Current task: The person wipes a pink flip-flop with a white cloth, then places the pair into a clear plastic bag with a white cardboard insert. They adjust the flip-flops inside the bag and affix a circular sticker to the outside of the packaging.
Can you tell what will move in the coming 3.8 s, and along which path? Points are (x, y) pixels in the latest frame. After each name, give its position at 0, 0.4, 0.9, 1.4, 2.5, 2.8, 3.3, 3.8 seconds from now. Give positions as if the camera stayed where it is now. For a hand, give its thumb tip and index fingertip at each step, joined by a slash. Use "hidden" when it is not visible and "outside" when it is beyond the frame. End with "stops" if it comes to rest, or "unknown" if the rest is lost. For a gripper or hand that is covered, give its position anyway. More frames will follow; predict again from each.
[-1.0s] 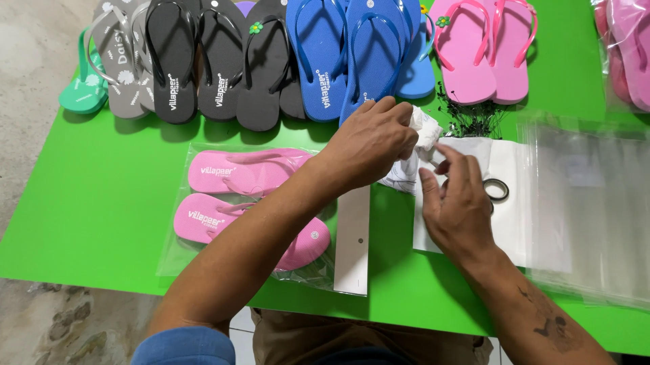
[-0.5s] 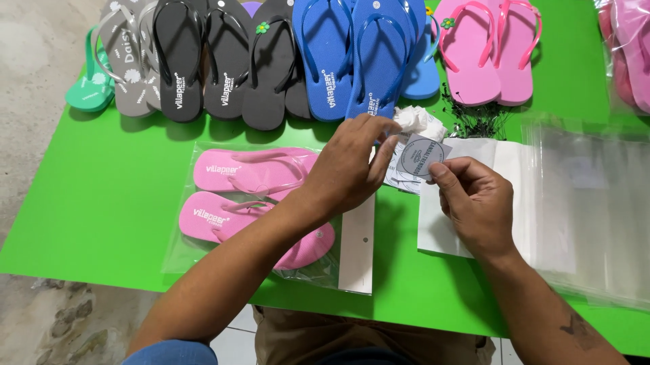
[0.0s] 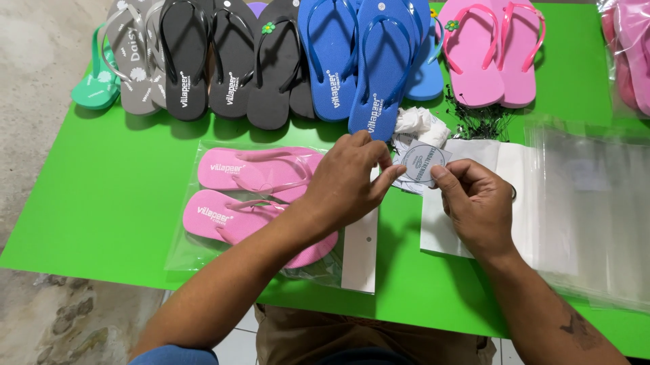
clear plastic bag with white header containing pink flip-flops: (274, 215) (275, 213) (285, 217) (309, 223) stops
small paper sticker with circular logo: (425, 163) (422, 172) (390, 198) (360, 221) stops
left hand: (400, 172)/(384, 173) (375, 240)/(365, 244) (391, 240)/(387, 254) (430, 253)/(411, 270) (242, 154)/(236, 155) (241, 158)/(233, 158) (249, 160)/(245, 141) (283, 191)/(270, 154)
right hand: (440, 169)/(437, 183) (436, 174)/(438, 192) (395, 206)/(399, 226) (385, 226)/(389, 217) (378, 217)/(380, 204) (372, 214)/(381, 204) (415, 186)/(394, 188) (406, 191)/(415, 208)

